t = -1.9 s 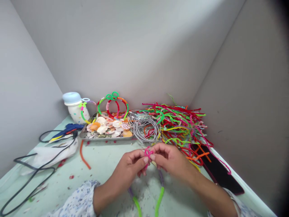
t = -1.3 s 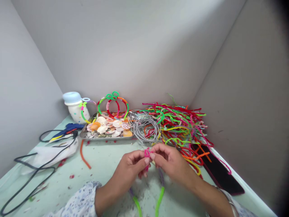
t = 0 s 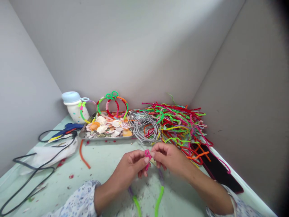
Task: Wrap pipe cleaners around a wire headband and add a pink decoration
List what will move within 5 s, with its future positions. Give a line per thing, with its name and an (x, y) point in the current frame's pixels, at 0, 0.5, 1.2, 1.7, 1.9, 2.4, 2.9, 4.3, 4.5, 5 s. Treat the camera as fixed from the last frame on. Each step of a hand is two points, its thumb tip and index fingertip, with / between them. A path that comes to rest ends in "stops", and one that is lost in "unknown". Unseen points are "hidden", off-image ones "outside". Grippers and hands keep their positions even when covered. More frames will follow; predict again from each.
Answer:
pink pipe cleaner with loops: (148, 156) (142, 147) (144, 149) (145, 153) (145, 153) (146, 159) (148, 158) (141, 154) (142, 157) (141, 153)
left hand: (153, 158)/(152, 165) (144, 148)/(142, 155) (145, 150)/(141, 160) (146, 153)/(143, 160) (147, 152)/(145, 158) (150, 156)/(149, 159) (153, 160)/(151, 161) (148, 158)/(146, 162) (146, 160)/(145, 166) (145, 158)/(144, 161)
right hand: (150, 154)/(152, 157) (147, 161)/(145, 164) (157, 154)/(148, 154) (155, 165)/(147, 166) (155, 164)/(148, 164) (154, 162)/(152, 165) (156, 159)/(155, 163) (154, 159)/(151, 162) (154, 160)/(154, 167) (151, 156)/(152, 164)

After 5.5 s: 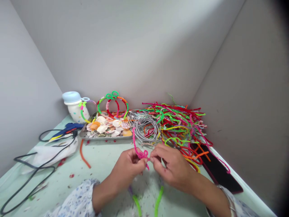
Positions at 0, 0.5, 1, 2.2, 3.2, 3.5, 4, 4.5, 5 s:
pink pipe cleaner with loops: (141, 154) (144, 161) (142, 154) (142, 155) (141, 154) (140, 152) (140, 150) (140, 151) (147, 155)
left hand: (148, 160)/(146, 163) (144, 167)/(146, 169) (147, 159)/(147, 163) (146, 158)/(146, 165) (144, 158)/(145, 162) (145, 155)/(145, 159) (146, 153)/(146, 159) (147, 154)/(145, 160) (148, 161)/(147, 163)
right hand: (154, 158)/(152, 163) (153, 162)/(155, 167) (151, 159)/(150, 161) (149, 157)/(147, 159) (146, 157)/(147, 161) (145, 154)/(147, 158) (146, 148)/(146, 155) (146, 148)/(145, 156) (147, 157)/(143, 157)

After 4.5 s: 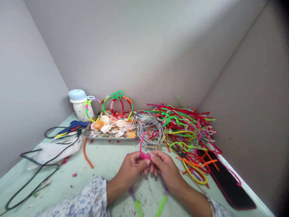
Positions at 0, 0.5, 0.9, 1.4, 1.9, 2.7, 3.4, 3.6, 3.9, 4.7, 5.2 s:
pink pipe cleaner with loops: (144, 156) (151, 160) (148, 158) (146, 156) (151, 160) (148, 159) (150, 166) (151, 168) (150, 166) (151, 164) (150, 158)
green and purple wrapped wire headband: (165, 191) (166, 195) (165, 198) (165, 199) (167, 191) stops
left hand: (152, 159)/(150, 165) (152, 166)/(151, 168) (149, 161)/(151, 160) (149, 155)/(147, 162) (150, 156)/(149, 165) (153, 159)/(150, 165) (154, 169)/(150, 174) (154, 173)/(151, 177) (154, 168)/(151, 173) (152, 159)/(149, 170) (149, 156)/(148, 165)
right hand: (150, 153)/(149, 161) (152, 162)/(148, 162) (155, 171)/(149, 168) (154, 168)/(151, 167) (153, 157)/(151, 160) (152, 156)/(152, 162) (151, 159)/(151, 165) (151, 161)/(151, 167) (151, 158)/(150, 162) (152, 156)/(152, 161) (150, 158)/(150, 156)

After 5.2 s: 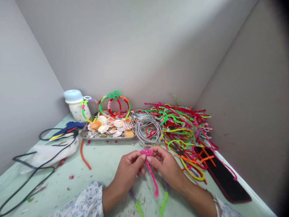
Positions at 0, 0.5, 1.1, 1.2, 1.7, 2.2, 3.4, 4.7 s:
pink pipe cleaner with loops: (148, 157) (148, 157) (146, 158) (146, 158) (147, 164) (143, 155) (145, 159) (145, 162)
left hand: (147, 155)/(146, 163) (150, 158)/(149, 163) (150, 158)/(147, 163) (151, 159)/(146, 164) (153, 164)/(149, 170) (147, 155)/(144, 160) (148, 157)/(146, 163) (153, 161)/(151, 166)
right hand: (147, 157)/(148, 154) (149, 156)/(148, 157) (151, 156)/(149, 158) (153, 157)/(149, 159) (150, 158)/(149, 163) (146, 163)/(147, 163) (152, 164)/(145, 165) (153, 168)/(156, 168)

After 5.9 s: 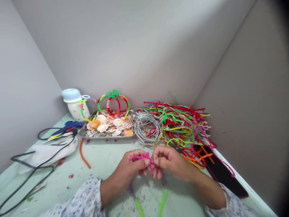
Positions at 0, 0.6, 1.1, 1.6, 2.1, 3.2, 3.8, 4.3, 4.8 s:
pink pipe cleaner with loops: (145, 158) (144, 154) (145, 157) (144, 161) (142, 152) (144, 155) (145, 155) (145, 158) (147, 159)
left hand: (151, 160)/(150, 163) (147, 156)/(146, 161) (149, 159)/(146, 166) (146, 164)/(148, 165) (146, 155)/(144, 159) (150, 159)/(146, 161) (151, 158)/(147, 160) (151, 162)/(149, 164) (152, 164)/(149, 167)
right hand: (153, 163)/(156, 163) (157, 162)/(148, 156) (156, 165)/(151, 162) (152, 161)/(154, 166) (154, 160)/(149, 155) (153, 157)/(155, 164) (152, 156)/(156, 163) (151, 158)/(151, 161) (154, 158)/(151, 159)

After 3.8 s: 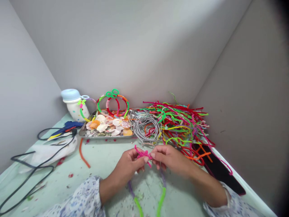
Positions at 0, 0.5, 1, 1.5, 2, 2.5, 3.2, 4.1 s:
green and purple wrapped wire headband: (164, 183) (164, 183) (164, 185) (163, 191) (163, 183) stops
left hand: (150, 157)/(146, 159) (150, 161)/(148, 162) (151, 163)/(148, 165) (145, 152)/(143, 156) (146, 155)/(146, 156) (150, 159)/(149, 158) (151, 158)/(150, 163) (149, 157)/(147, 161)
right hand: (150, 155)/(154, 162) (150, 157)/(150, 159) (153, 157)/(149, 157) (151, 168)/(143, 167) (149, 153)/(146, 151) (150, 155)/(148, 158) (148, 152)/(148, 157) (148, 153)/(146, 152)

